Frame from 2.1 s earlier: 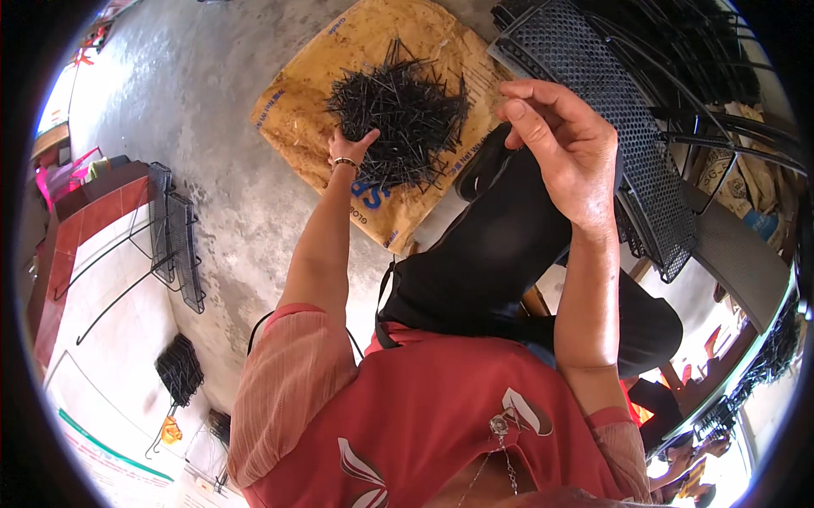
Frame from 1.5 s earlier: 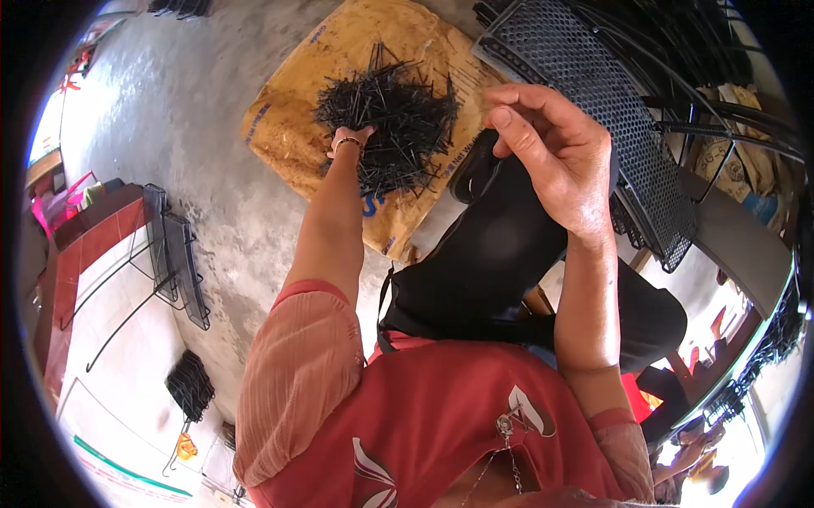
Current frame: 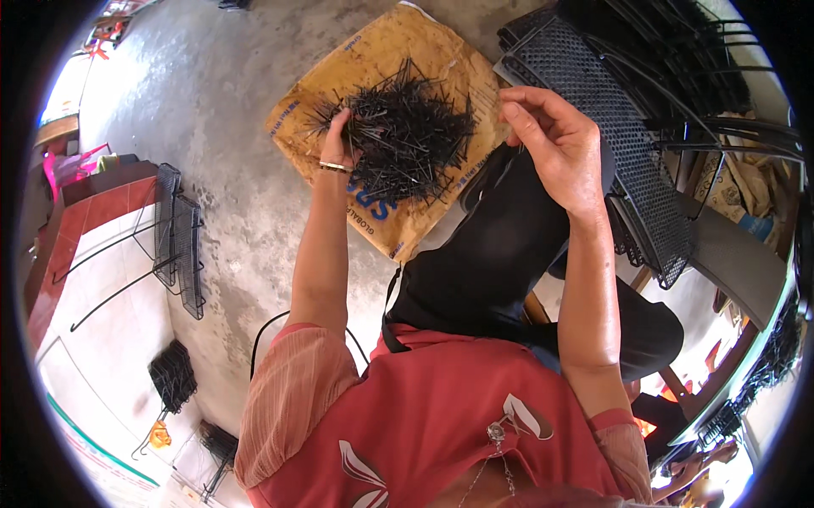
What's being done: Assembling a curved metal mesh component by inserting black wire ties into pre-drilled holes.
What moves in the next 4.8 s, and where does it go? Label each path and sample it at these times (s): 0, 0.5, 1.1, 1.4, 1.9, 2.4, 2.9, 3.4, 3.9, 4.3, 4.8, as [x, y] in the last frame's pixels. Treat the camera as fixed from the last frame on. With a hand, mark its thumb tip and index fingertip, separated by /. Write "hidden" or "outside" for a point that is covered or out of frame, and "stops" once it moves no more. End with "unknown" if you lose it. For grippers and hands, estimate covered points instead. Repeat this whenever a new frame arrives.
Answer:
bundle of black wire ties: [341, 123] [343, 122] [339, 109] [328, 106] [327, 97] [400, 95] [430, 88] [444, 94] [523, 73] [650, 158] [634, 141]
single black wire tie: hidden hidden hidden hidden hidden hidden hidden hidden hidden [681, 133] [658, 121]
left hand: [342, 109]/[359, 112] [357, 112]/[366, 112] [360, 112]/[364, 116] [353, 105]/[356, 112] [345, 90]/[348, 91] [415, 131]/[453, 102] [446, 117]/[465, 104] [467, 118]/[473, 90] [544, 99]/[544, 88] [667, 166]/[670, 165] [651, 147]/[649, 145]
right hand: [511, 111]/[505, 96] [512, 114]/[507, 97] [515, 115]/[511, 102] [509, 115]/[506, 100] [503, 114]/[500, 100] [454, 13]/[404, 42] [460, 17]/[448, 10] [503, 16]/[488, 8] [617, 25]/[572, 12] [716, 122]/[697, 100] [685, 111]/[676, 95]

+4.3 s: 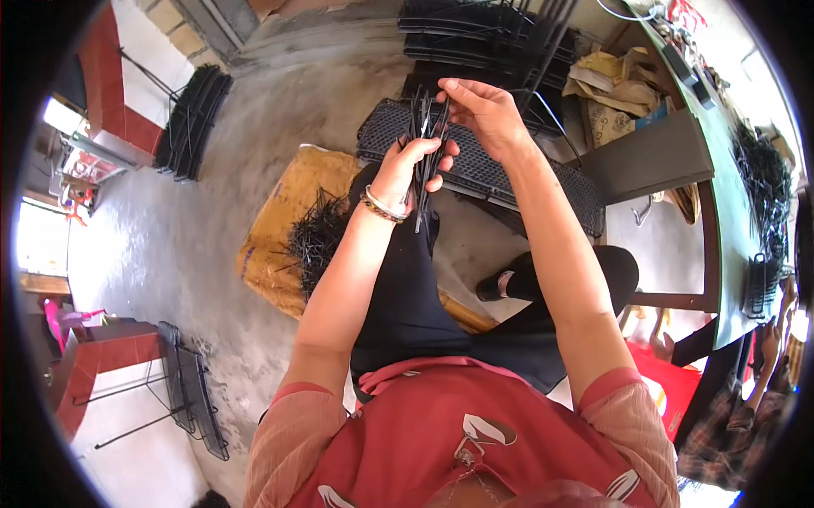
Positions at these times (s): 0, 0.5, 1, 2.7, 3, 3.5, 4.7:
bundle of black wire ties: [424, 146] [434, 147] [351, 124] [345, 135] [342, 135] [344, 142] [347, 149]
black metal mesh rack: [483, 163] [483, 163] [483, 163] [483, 163] [483, 163] [483, 163] [500, 173]
single black wire tie: [444, 114] [452, 121] [396, 72] hidden hidden hidden hidden
left hand: [435, 140]/[445, 138] [446, 141]/[450, 141] [361, 109]/[362, 110] [348, 117]/[351, 117] [346, 117]/[347, 117] [342, 118]/[346, 122] [357, 141]/[356, 150]
right hand: [452, 85]/[442, 85] [462, 97]/[455, 94] [405, 61]/[402, 55] [385, 93]/[384, 88] [387, 96]/[386, 91] [408, 105]/[405, 96] [570, 150]/[573, 145]

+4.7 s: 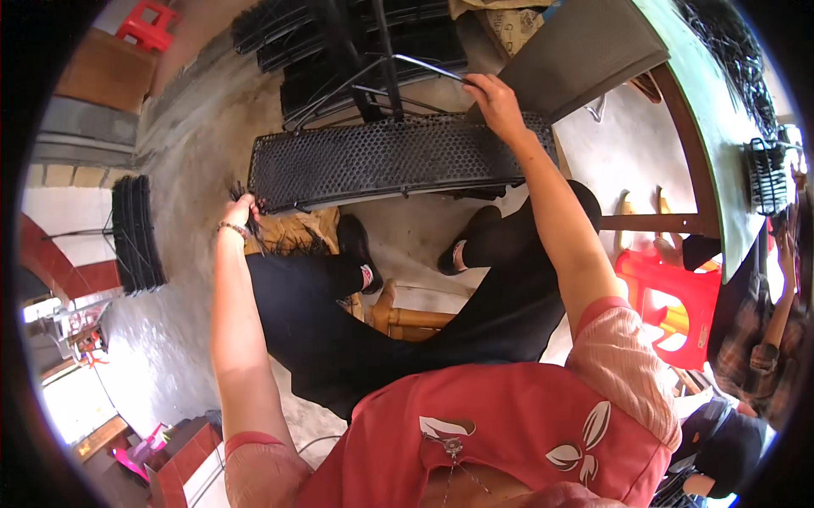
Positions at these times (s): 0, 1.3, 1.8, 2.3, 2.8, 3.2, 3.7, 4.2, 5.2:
bundle of black wire ties: [247, 210] [278, 165] [245, 171] [265, 175] [313, 176] [305, 177] [255, 180] [212, 186] [218, 178]
black metal mesh rack: [397, 157] [345, 161] stops
single black wire tie: hidden hidden hidden hidden hidden [302, 127] [295, 89] [279, 126] [269, 136]
left hand: [251, 196]/[254, 205] [262, 149]/[257, 135] [255, 150]/[231, 150] [267, 168]/[276, 159] [327, 170]/[329, 178] [323, 167]/[323, 176] [267, 170]/[272, 176] [209, 163]/[216, 169] [215, 153]/[223, 160]
right hand: [469, 89]/[471, 80] [342, 141]/[311, 137] [288, 144]/[274, 163] [262, 109]/[245, 147] [304, 121]/[298, 129] [297, 100]/[295, 104] [299, 48]/[298, 49] [276, 105]/[279, 102] [280, 133]/[278, 127]

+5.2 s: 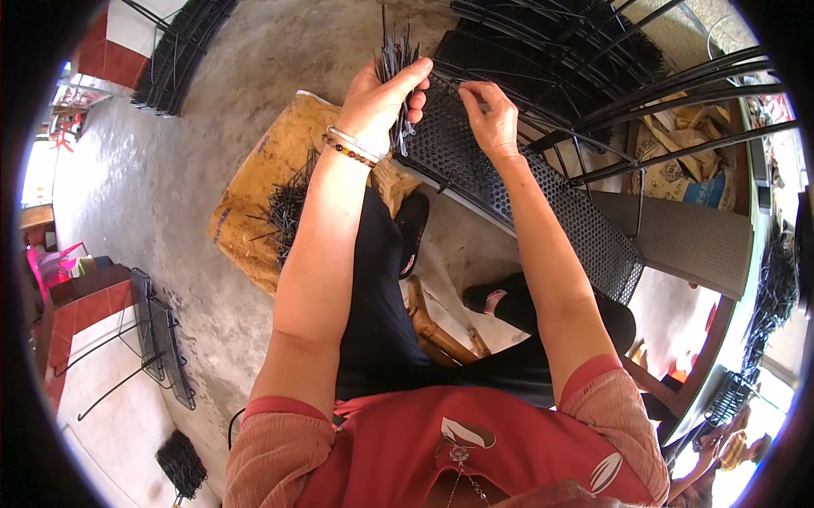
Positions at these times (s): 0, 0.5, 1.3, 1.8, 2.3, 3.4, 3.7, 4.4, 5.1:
bundle of black wire ties: [398, 86] [447, 110] [418, 105] [418, 105] [427, 111] [425, 108] [427, 109] [432, 115] [423, 105]
single black wire tie: hidden [473, 54] [476, 72] [462, 81] hidden hidden hidden hidden hidden
single black wire tie: hidden hidden hidden hidden [449, 87] [474, 75] [467, 87] hidden hidden
single black wire tie: hidden hidden hidden hidden hidden hidden hidden [459, 87] [492, 101]
left hand: [427, 60]/[421, 74] [474, 123]/[471, 120] [440, 84]/[443, 93] [438, 82]/[441, 86] [456, 94]/[462, 96] [447, 85]/[453, 86] [450, 85]/[453, 90] [457, 95]/[458, 94] [443, 84]/[442, 88]
right hand: [465, 92]/[467, 85] [500, 43]/[471, 42] [494, 84]/[499, 72] [477, 96]/[479, 84] [481, 76]/[469, 79] [491, 89]/[497, 79] [481, 99]/[486, 93] [487, 79]/[481, 79] [511, 86]/[511, 81]

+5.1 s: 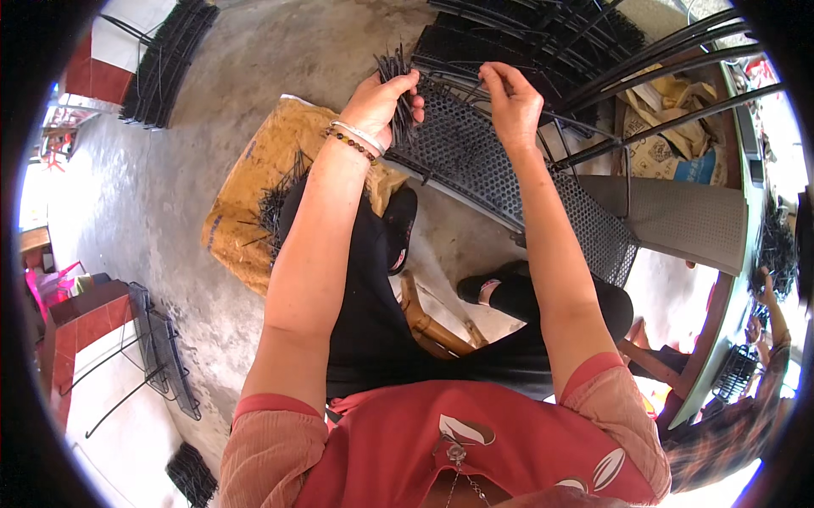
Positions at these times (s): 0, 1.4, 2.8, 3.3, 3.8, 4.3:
bundle of black wire ties: [398, 97] [410, 100] [416, 97] [415, 102] [418, 103] [438, 125]
single black wire tie: hidden hidden [480, 64] [467, 79] [455, 91] hidden
left hand: [417, 74]/[416, 79] [431, 83]/[432, 82] [432, 87]/[440, 94] [435, 88]/[440, 93] [439, 86]/[442, 89] [466, 110]/[470, 112]
right hand: [486, 73]/[487, 68] [471, 88]/[475, 84] [527, 56]/[532, 48] [481, 89]/[490, 78] [467, 96]/[472, 91] [473, 89]/[464, 97]

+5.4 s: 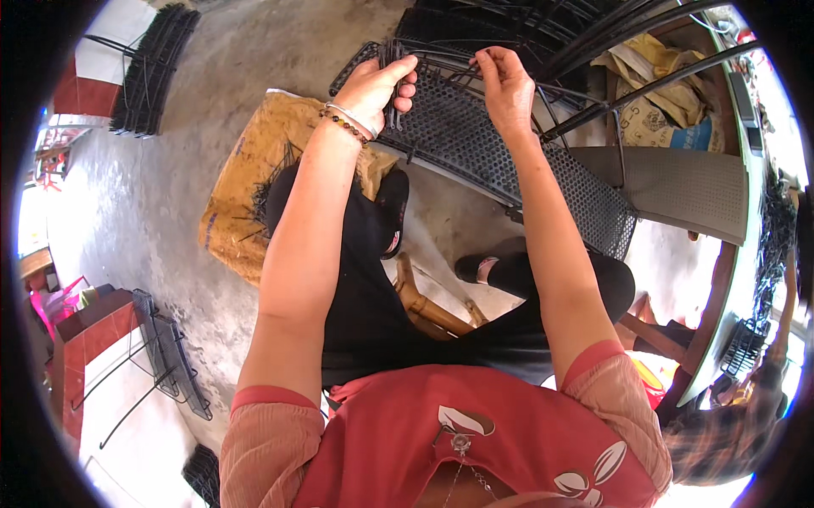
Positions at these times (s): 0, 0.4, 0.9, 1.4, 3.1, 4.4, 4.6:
bundle of black wire ties: [392, 84] [392, 83] [399, 83] [401, 84] [441, 149] [446, 150] [451, 150]
single black wire tie: [460, 71] [457, 73] [443, 66] [443, 61] hidden hidden hidden
left hand: [416, 59]/[411, 68] [413, 59]/[411, 69] [412, 60]/[418, 68] [417, 61]/[422, 67] [457, 135]/[462, 135] [465, 141]/[467, 140] [469, 143]/[471, 140]
right hand: [481, 57]/[483, 56] [475, 63]/[478, 60] [459, 77]/[463, 64] [458, 73]/[460, 60] [477, 69]/[480, 60] [480, 90]/[478, 78] [478, 91]/[476, 81]

